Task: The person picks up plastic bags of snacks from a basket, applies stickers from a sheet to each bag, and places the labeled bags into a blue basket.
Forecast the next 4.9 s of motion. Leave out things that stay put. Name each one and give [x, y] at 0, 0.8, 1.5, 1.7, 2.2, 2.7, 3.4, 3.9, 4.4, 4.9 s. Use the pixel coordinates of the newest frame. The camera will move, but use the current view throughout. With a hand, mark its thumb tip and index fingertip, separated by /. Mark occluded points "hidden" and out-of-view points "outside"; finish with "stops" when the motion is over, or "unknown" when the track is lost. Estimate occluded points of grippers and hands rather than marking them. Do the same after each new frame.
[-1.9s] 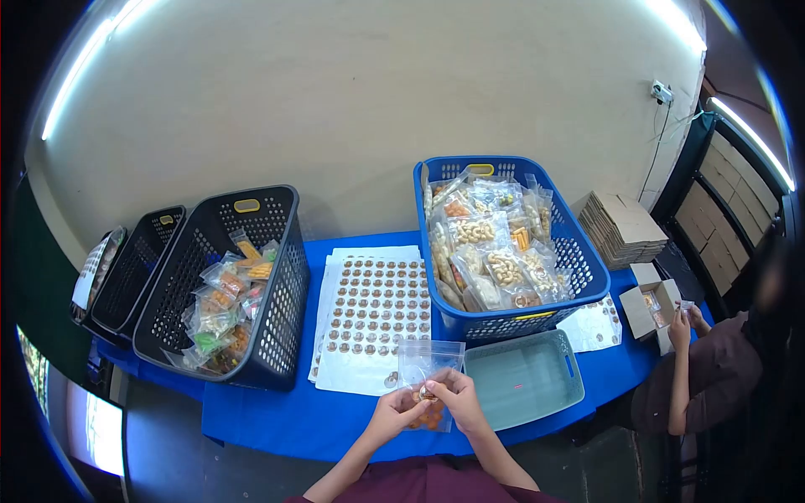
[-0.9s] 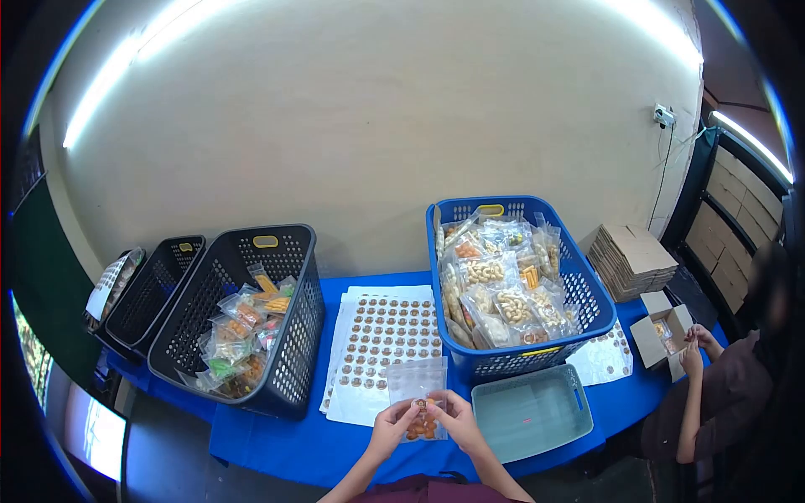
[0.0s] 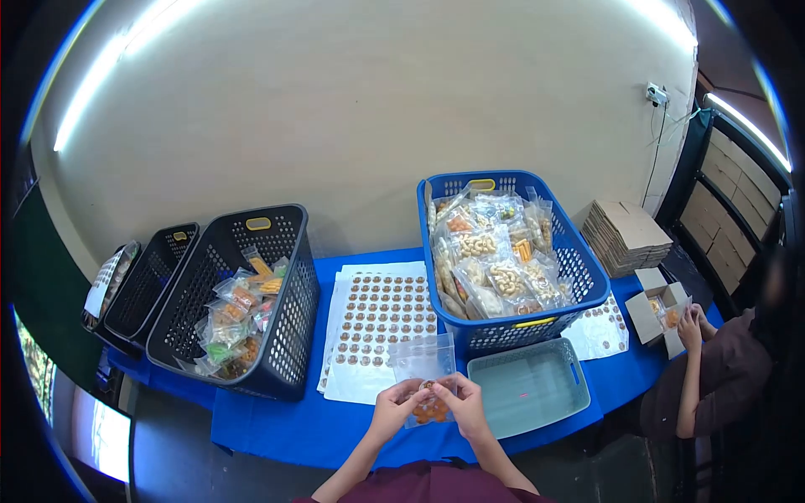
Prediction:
clear bag of round orange snacks: [425, 381] [432, 378] [431, 379] [425, 381] [423, 372] [423, 368] [398, 398] [338, 352] [403, 418] [424, 409]
round brown sticker: [426, 386] [435, 378] [433, 376] [424, 379] [423, 369] [424, 365] hidden hidden hidden hidden
left hand: [425, 392]/[427, 384] [426, 380]/[431, 375] [427, 381]/[427, 376] [420, 378]/[420, 377] [419, 376]/[420, 372] [407, 369]/[412, 368] [393, 380]/[392, 380] [305, 337]/[312, 354] [425, 391]/[431, 394] [417, 405]/[415, 397]
right hand: [437, 387]/[436, 387] [444, 381]/[443, 377] [441, 370]/[437, 368] [431, 376]/[427, 374] [428, 373]/[426, 367] [425, 376]/[427, 365] [405, 383]/[412, 379] [424, 381]/[431, 391] [430, 396]/[432, 380] [429, 406]/[435, 401]

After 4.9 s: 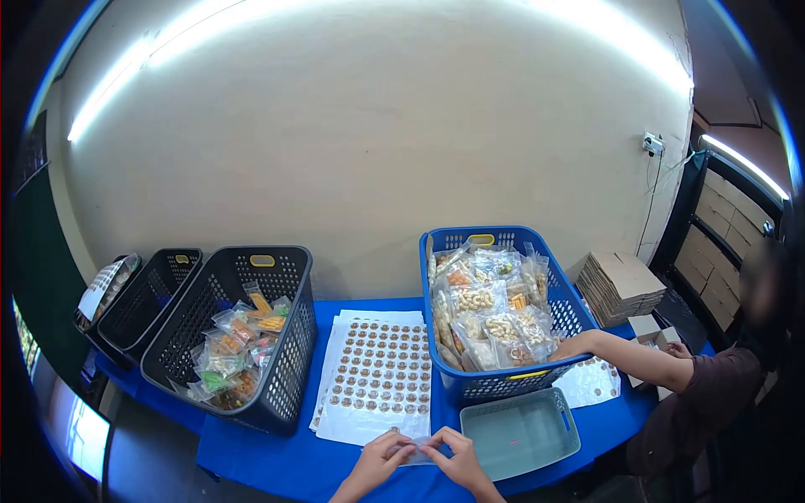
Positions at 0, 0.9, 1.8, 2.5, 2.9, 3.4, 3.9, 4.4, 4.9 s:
clear bag of round orange snacks: [416, 453] [338, 410] [380, 438] [527, 328] stops
clear bag of orange stick snacks: [240, 326] [240, 326] [240, 326] [240, 326] [240, 326] [240, 326] [238, 325] [239, 317] [296, 345]
left hand: [413, 448]/[411, 441] [314, 393]/[322, 401] [377, 441]/[386, 435] [293, 435]/[302, 422] [205, 340]/[212, 334] [242, 347]/[241, 322] [249, 352]/[251, 339] [245, 325]/[241, 307] [262, 363]/[269, 350]
right hand: [424, 449]/[430, 445] [399, 457]/[402, 458] [405, 459]/[396, 457] [429, 394]/[430, 400] [386, 397]/[386, 401] [404, 436]/[419, 421] [368, 457]/[381, 446] [386, 466]/[401, 457] [349, 427]/[342, 420]

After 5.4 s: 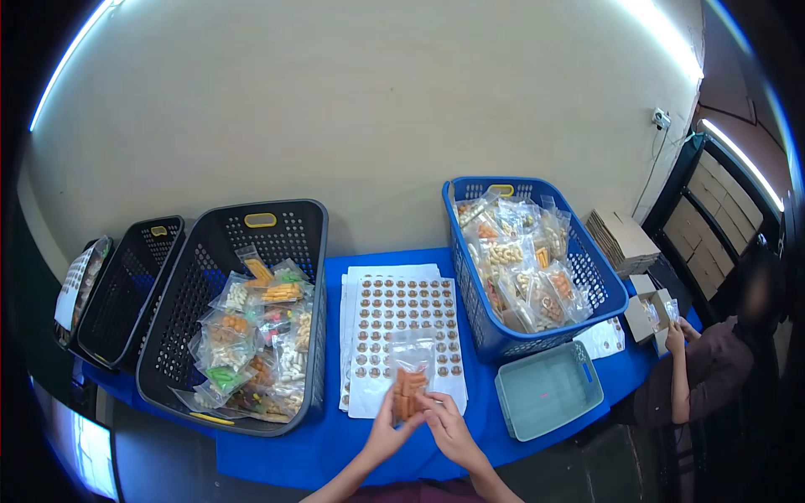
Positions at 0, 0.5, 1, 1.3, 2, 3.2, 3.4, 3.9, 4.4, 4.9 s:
clear bag of orange stick snacks: [410, 377] [365, 409] [367, 401] [374, 403] [364, 402] [424, 402] [448, 391] [478, 401] [485, 409] [482, 413]
round brown sticker: [457, 371] [456, 370] [462, 383] [461, 383] [461, 384] [474, 398] [459, 404] [484, 409] [492, 420] [488, 421]
left hand: [419, 414]/[404, 386] [368, 434]/[360, 418] [369, 425]/[357, 408] [371, 428]/[359, 409] [361, 427]/[348, 406] [419, 419]/[413, 401] [440, 405]/[434, 392] [473, 414]/[467, 402] [487, 425]/[473, 413] [484, 426]/[474, 415]
right hand: [425, 414]/[421, 396] [429, 415]/[443, 395] [449, 431]/[449, 415] [461, 400]/[466, 385] [460, 398]/[464, 382] [479, 395]/[477, 391] [469, 402]/[470, 392] [491, 408]/[498, 396] [500, 417]/[507, 403] [503, 417]/[511, 400]

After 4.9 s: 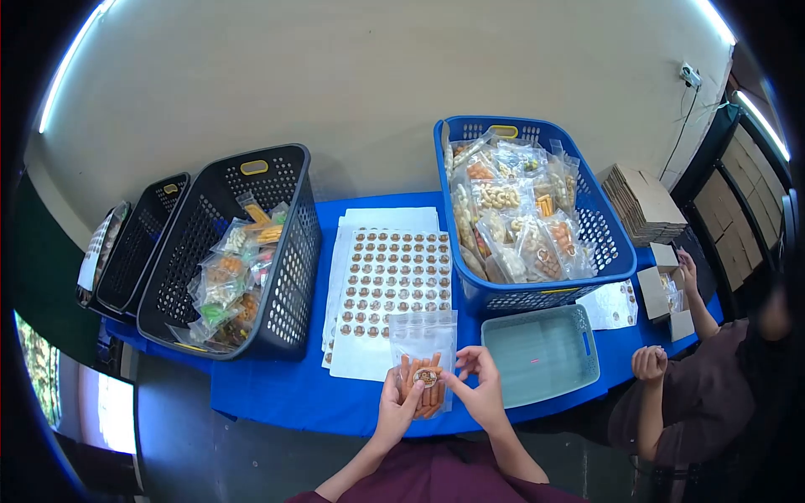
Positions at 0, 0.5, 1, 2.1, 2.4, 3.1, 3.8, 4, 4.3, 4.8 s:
clear bag of orange stick snacks: [421, 366] [425, 369] [428, 368] [435, 351] [443, 347] [445, 357] [452, 356] [447, 355] [447, 359] [458, 366]
round brown sticker: [426, 377] [428, 379] [431, 378] [437, 360] [444, 354] [447, 367] [454, 365] [450, 365] [446, 367] [457, 372]
left hand: [422, 382]/[415, 367] [421, 377]/[416, 374] [425, 380]/[420, 376] [432, 366]/[424, 365] [440, 357]/[431, 348] [438, 365]/[436, 354] [445, 367]/[445, 352] [441, 365]/[441, 350] [438, 364]/[437, 352] [452, 384]/[449, 367]
right hand: [445, 376]/[458, 358] [434, 383]/[437, 364] [439, 374]/[439, 361] [444, 354]/[446, 345] [449, 347]/[454, 346] [455, 360]/[456, 352] [465, 360]/[464, 347] [450, 369]/[456, 348] [451, 374]/[456, 354] [463, 367]/[467, 354]

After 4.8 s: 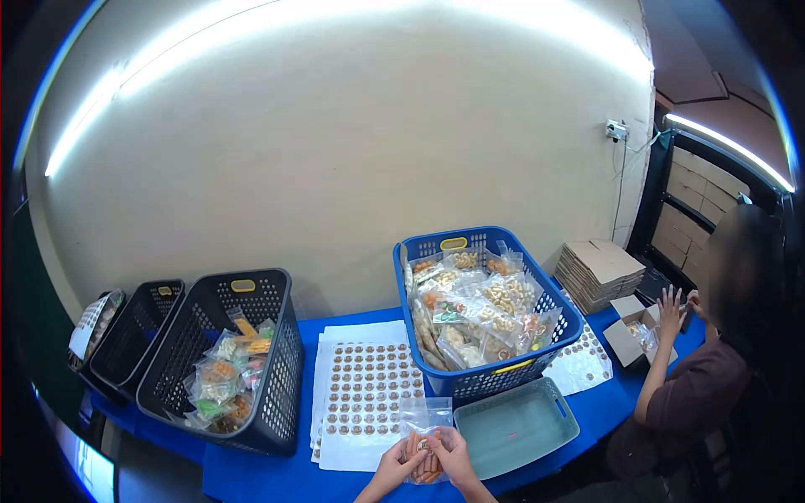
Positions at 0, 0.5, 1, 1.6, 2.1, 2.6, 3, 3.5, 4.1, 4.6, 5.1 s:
clear bag of orange stick snacks: [426, 440] [389, 451] [392, 464] [386, 490] [357, 499] outside [290, 491] outside [438, 465] [451, 446] [492, 430]
round brown sticker: [426, 445] [386, 459] [382, 474] [377, 502] outside hidden hidden hidden hidden hidden [516, 422]
left hand: [423, 454]/[420, 443] [376, 456]/[379, 446] [379, 482]/[378, 466] [355, 492]/[360, 489] [325, 489]/[331, 492] outside [254, 476]/[260, 485] outside [438, 450]/[441, 459] [435, 397]/[440, 410] [479, 407]/[494, 394]
right hand: [429, 439]/[433, 430] [383, 460]/[391, 445] [385, 471]/[391, 460] outside/[385, 491] outside outside outside outside [455, 475]/[465, 475] [499, 462]/[490, 454] [526, 445]/[521, 422]

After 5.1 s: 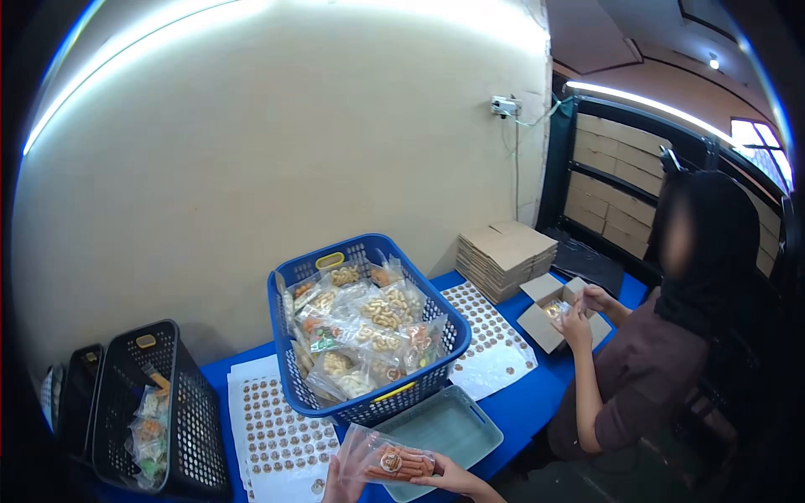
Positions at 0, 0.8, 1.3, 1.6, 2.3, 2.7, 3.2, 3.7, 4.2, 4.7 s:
clear bag of orange stick snacks: [387, 459] [371, 422] [405, 452] [403, 452] [405, 383] [390, 379] stops
clear bag of round orange snacks: hidden hidden hidden hidden hidden hidden hidden [164, 403] [133, 354] [213, 481]
left hand: [334, 453]/[359, 434] [300, 470]/[314, 457] [341, 446]/[351, 445] [321, 451]/[332, 449] [227, 489]/[228, 475] [122, 463]/[119, 448] [162, 399]/[158, 392] [175, 410]/[168, 396] [132, 350]/[130, 346] [176, 446]/[178, 442]
right hand: [412, 481]/[406, 455] [395, 400]/[399, 388] [396, 449]/[408, 426] [397, 459]/[404, 440] [345, 377]/[349, 366] [284, 421]/[282, 419] outside outside outside [271, 468]/[234, 460]

